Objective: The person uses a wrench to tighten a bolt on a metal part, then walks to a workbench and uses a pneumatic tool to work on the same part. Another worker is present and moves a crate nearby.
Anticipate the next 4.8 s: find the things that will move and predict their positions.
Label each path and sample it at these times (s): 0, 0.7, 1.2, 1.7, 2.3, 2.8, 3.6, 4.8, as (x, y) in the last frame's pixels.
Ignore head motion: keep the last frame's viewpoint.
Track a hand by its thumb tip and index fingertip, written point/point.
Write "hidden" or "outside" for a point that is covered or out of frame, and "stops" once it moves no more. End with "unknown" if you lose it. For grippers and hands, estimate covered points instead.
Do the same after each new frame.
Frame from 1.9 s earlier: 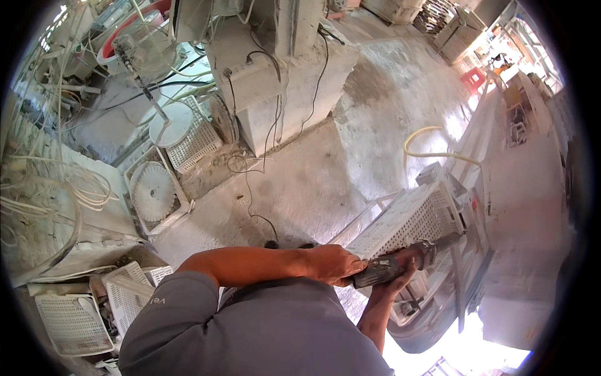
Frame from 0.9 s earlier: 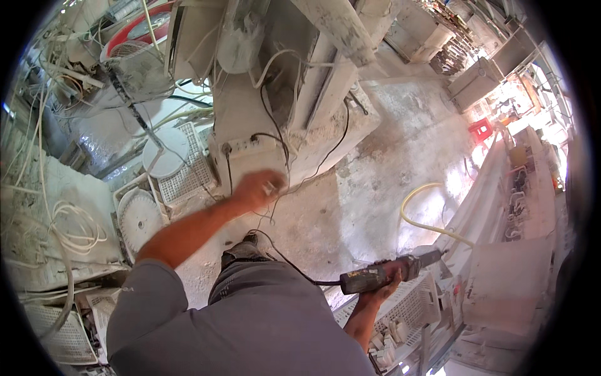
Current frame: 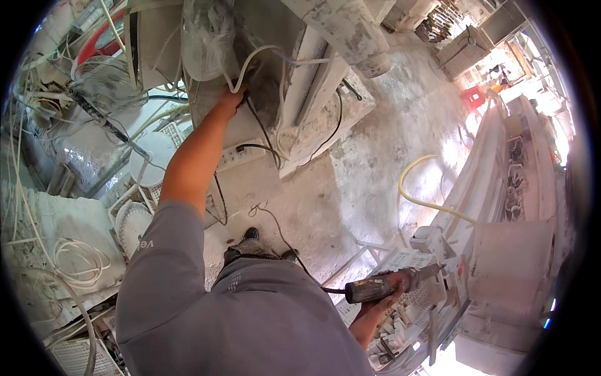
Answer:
electric die grinder: (393, 284) (406, 290) (409, 284) (401, 283) (399, 286) (396, 282) (395, 281) (392, 276)
black power plug with cord: (242, 96) (198, 125) (126, 136) (204, 163) (211, 158) (216, 157) (210, 155) (208, 163)
left hand: (245, 84)/(244, 84) (189, 105)/(201, 106) (129, 130)/(130, 126) (206, 165)/(208, 157) (208, 159)/(206, 158) (218, 160)/(214, 156) (214, 155)/(206, 151) (208, 168)/(204, 162)
right hand: (403, 285)/(394, 274) (415, 296)/(413, 282) (417, 294)/(419, 277) (412, 283)/(405, 272) (409, 285)/(401, 277) (407, 279)/(397, 273) (405, 276)/(392, 270) (400, 271)/(389, 267)

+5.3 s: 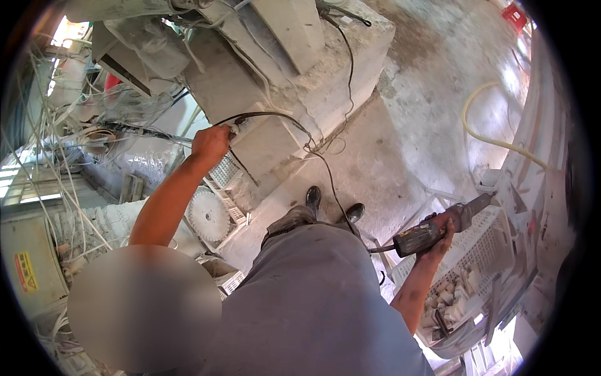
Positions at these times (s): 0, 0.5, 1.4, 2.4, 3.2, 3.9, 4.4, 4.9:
electric die grinder: (441, 227) (440, 217) (444, 240) (398, 361) (411, 370) (416, 370) (416, 367) (414, 347)
black power plug with cord: (228, 135) (236, 134) (238, 98) hidden hidden hidden hidden hidden
left hand: (226, 138)/(225, 135) (233, 137)/(229, 136) (236, 103)/(232, 98) (369, 335)/(388, 348) (393, 351)/(402, 356) (422, 313)/(447, 309) (438, 312)/(459, 308) (430, 303)/(455, 300)
right hand: (452, 219)/(441, 213) (450, 210)/(438, 206) (452, 237)/(444, 230) (403, 360)/(404, 352) (415, 372)/(414, 366) (408, 370)/(413, 369) (403, 373)/(416, 370) (405, 359)/(421, 350)

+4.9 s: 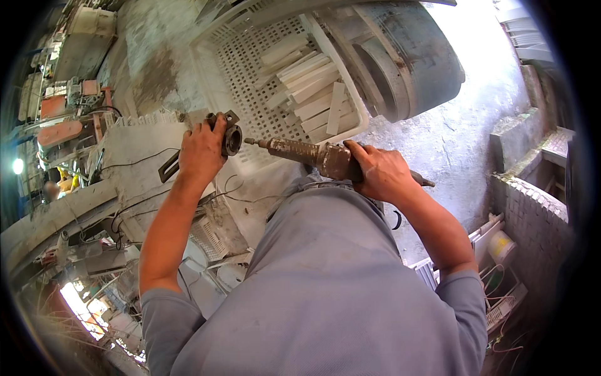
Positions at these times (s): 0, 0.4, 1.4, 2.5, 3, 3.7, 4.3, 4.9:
electric die grinder: (333, 161) (329, 160) (322, 169) (320, 171) (315, 177) (318, 171) (315, 169) (307, 170)
metal ring part with slotted arm: (224, 139) (228, 151) (229, 153) (225, 156) (223, 157) (224, 156) (221, 153) (216, 146)
left hand: (219, 150)/(220, 114) (221, 158)/(226, 128) (222, 165)/(225, 131) (216, 170)/(220, 134) (217, 165)/(215, 131) (215, 168)/(219, 133) (211, 164)/(215, 128) (202, 159)/(212, 123)
right hand: (362, 178)/(354, 147) (350, 178)/(340, 142) (344, 181)/(333, 155) (338, 180)/(333, 160) (337, 193)/(329, 164) (337, 189)/(332, 160) (337, 190)/(328, 158) (329, 190)/(322, 163)

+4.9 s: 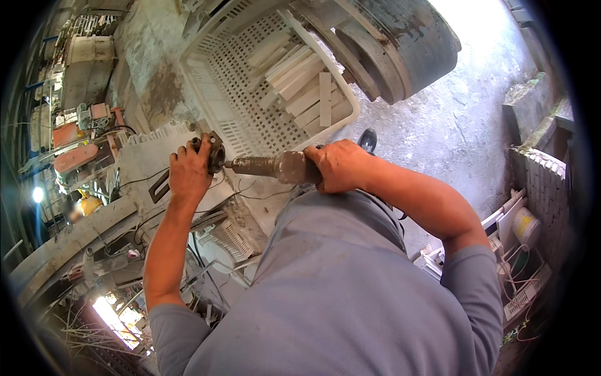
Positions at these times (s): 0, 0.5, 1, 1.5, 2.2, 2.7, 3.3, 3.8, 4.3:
metal ring part with slotted arm: (210, 156) (205, 163) (203, 165) (204, 165) (201, 165) (203, 168) stops
left hand: (203, 168)/(205, 134) (200, 177)/(199, 141) (200, 183)/(198, 145) (198, 181)/(200, 143) (197, 182)/(196, 145) (197, 182)/(199, 146) (196, 184)/(198, 147) (196, 182)/(197, 145) (197, 187)/(197, 151)
right hand: (325, 184)/(315, 158) (318, 185)/(309, 156) (320, 176)/(309, 147) (319, 181)/(310, 156) (317, 181)/(304, 151) (317, 184)/(306, 157) (313, 175)/(303, 148) (315, 183)/(306, 159) (317, 185)/(303, 156)

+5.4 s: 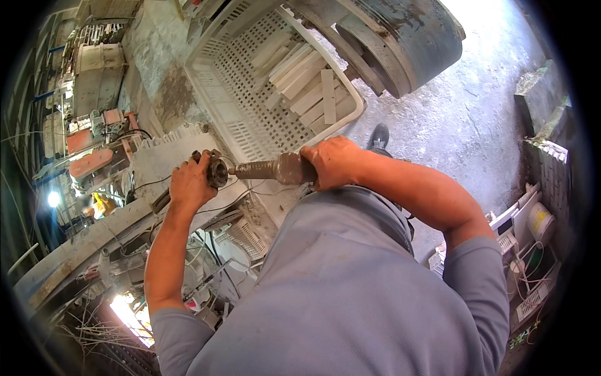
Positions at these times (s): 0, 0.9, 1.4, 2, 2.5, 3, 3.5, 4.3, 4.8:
metal ring part with slotted arm: (212, 171) (211, 170) (212, 170) (209, 170) (206, 167) (202, 170) stops
left hand: (210, 188)/(206, 153) (211, 189)/(205, 153) (210, 188)/(205, 153) (204, 185)/(203, 150) (200, 183)/(199, 146) (197, 185)/(194, 149) (196, 180)/(199, 143) (195, 179)/(198, 144) (195, 185)/(195, 146)
right hand: (322, 181)/(311, 158) (323, 174)/(305, 146) (321, 168)/(305, 142) (321, 176)/(308, 151) (319, 183)/(308, 159) (316, 182)/(304, 156) (316, 186)/(308, 157) (317, 179)/(305, 155) (316, 176)/(307, 152)

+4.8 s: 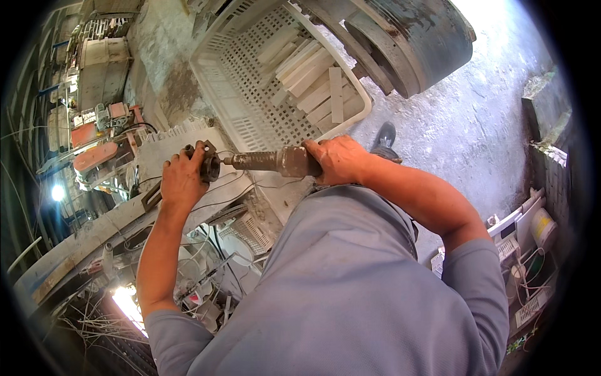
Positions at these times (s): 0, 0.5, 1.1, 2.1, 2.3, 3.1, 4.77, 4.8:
left hand: (200, 182)/(200, 143) (198, 182)/(199, 143) (197, 179)/(198, 140) (197, 177)/(200, 138) (198, 177)/(202, 140) (203, 180)/(200, 141) (206, 189)/(205, 155) (206, 190)/(205, 156)

